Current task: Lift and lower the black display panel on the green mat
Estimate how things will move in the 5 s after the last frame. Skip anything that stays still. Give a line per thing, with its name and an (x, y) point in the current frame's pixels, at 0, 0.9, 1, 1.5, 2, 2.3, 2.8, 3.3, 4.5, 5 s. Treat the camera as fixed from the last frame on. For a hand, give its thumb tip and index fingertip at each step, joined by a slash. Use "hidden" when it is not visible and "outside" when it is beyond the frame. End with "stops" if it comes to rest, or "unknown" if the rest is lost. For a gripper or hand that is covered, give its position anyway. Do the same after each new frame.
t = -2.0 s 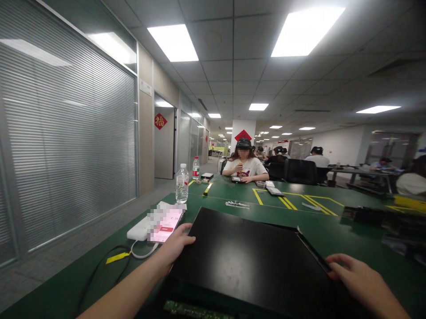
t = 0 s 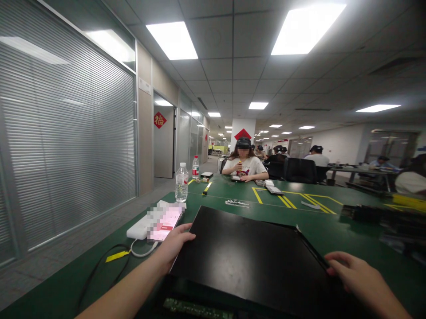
left hand: (196, 237)/(197, 224) (198, 243)/(200, 237) (195, 245)/(197, 239) (191, 247)/(195, 239) (192, 249)/(195, 240) (191, 249)/(196, 240) (192, 253)/(197, 236) (183, 248)/(195, 234) (194, 236)/(192, 223) (201, 239)/(197, 223)
right hand: (328, 259)/(323, 262) (327, 259)/(323, 262) (328, 259)/(324, 262) (328, 255)/(326, 261) (328, 256)/(326, 262) (329, 255)/(325, 261) (326, 258)/(324, 263) (332, 256)/(328, 262) (333, 270)/(330, 270) (333, 270)/(331, 271)

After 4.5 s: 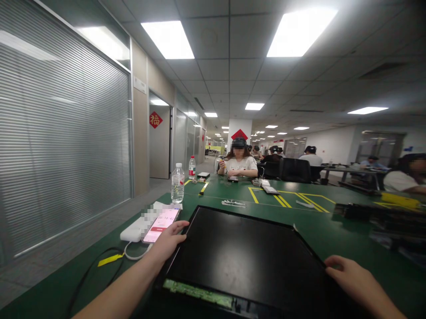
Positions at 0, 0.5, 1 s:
left hand: (189, 237)/(187, 224) (195, 240)/(192, 224) (196, 244)/(196, 230)

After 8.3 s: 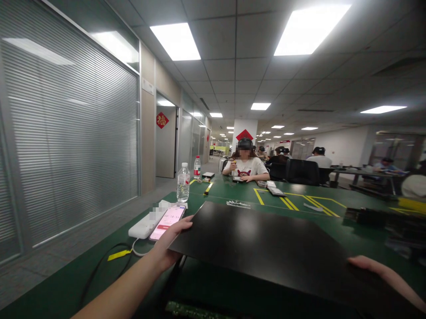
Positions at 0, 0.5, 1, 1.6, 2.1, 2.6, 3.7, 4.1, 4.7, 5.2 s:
black display panel: (266, 250) (248, 246) (247, 251) (248, 254) (251, 256) (253, 256) stops
left hand: (195, 224)/(202, 213) (191, 219)/(195, 207) (190, 227)/(191, 214) (192, 230)/(191, 218) (197, 234)/(196, 222) (197, 234)/(197, 223) (199, 238)/(196, 227) (202, 238)/(201, 225) (201, 240)/(198, 226) (203, 232)/(202, 223)
right hand: (342, 258)/(340, 264) (333, 256)/(318, 248) (335, 253)/(329, 251) (334, 253)/(330, 255) (334, 254)/(334, 257) (334, 255)/(334, 260) (334, 262)/(331, 266) stops

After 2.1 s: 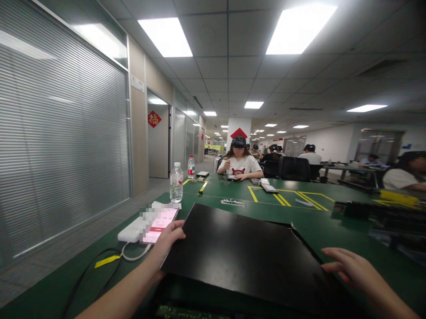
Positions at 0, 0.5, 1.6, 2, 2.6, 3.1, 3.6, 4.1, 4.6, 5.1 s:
black display panel: (242, 254) (243, 254) (243, 258) (243, 259) (244, 260) (245, 257) (245, 261) (246, 268) stops
left hand: (187, 235)/(186, 222) (187, 235)/(187, 224) (189, 239)/(187, 228) (192, 239)/(192, 226) (191, 241)/(189, 227) (193, 233)/(192, 223) (192, 245)/(194, 234) (189, 251)/(192, 241) (189, 248)/(192, 240) (188, 247)/(190, 241)
right hand: (322, 247)/(322, 250) (322, 249)/(322, 253) (322, 255)/(319, 259) (323, 257)/(318, 260) stops

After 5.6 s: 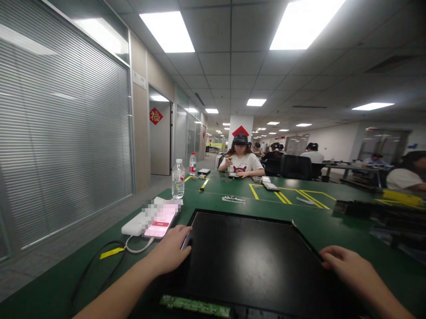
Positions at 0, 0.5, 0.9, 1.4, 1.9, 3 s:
black display panel: (247, 261) (245, 259) (245, 259) (245, 259) (245, 253) (246, 243)
left hand: (188, 247)/(193, 230) (176, 243)/(191, 230) (175, 243)/(192, 229) (176, 241)/(189, 230) (178, 238)/(193, 223) (194, 225)/(189, 215)

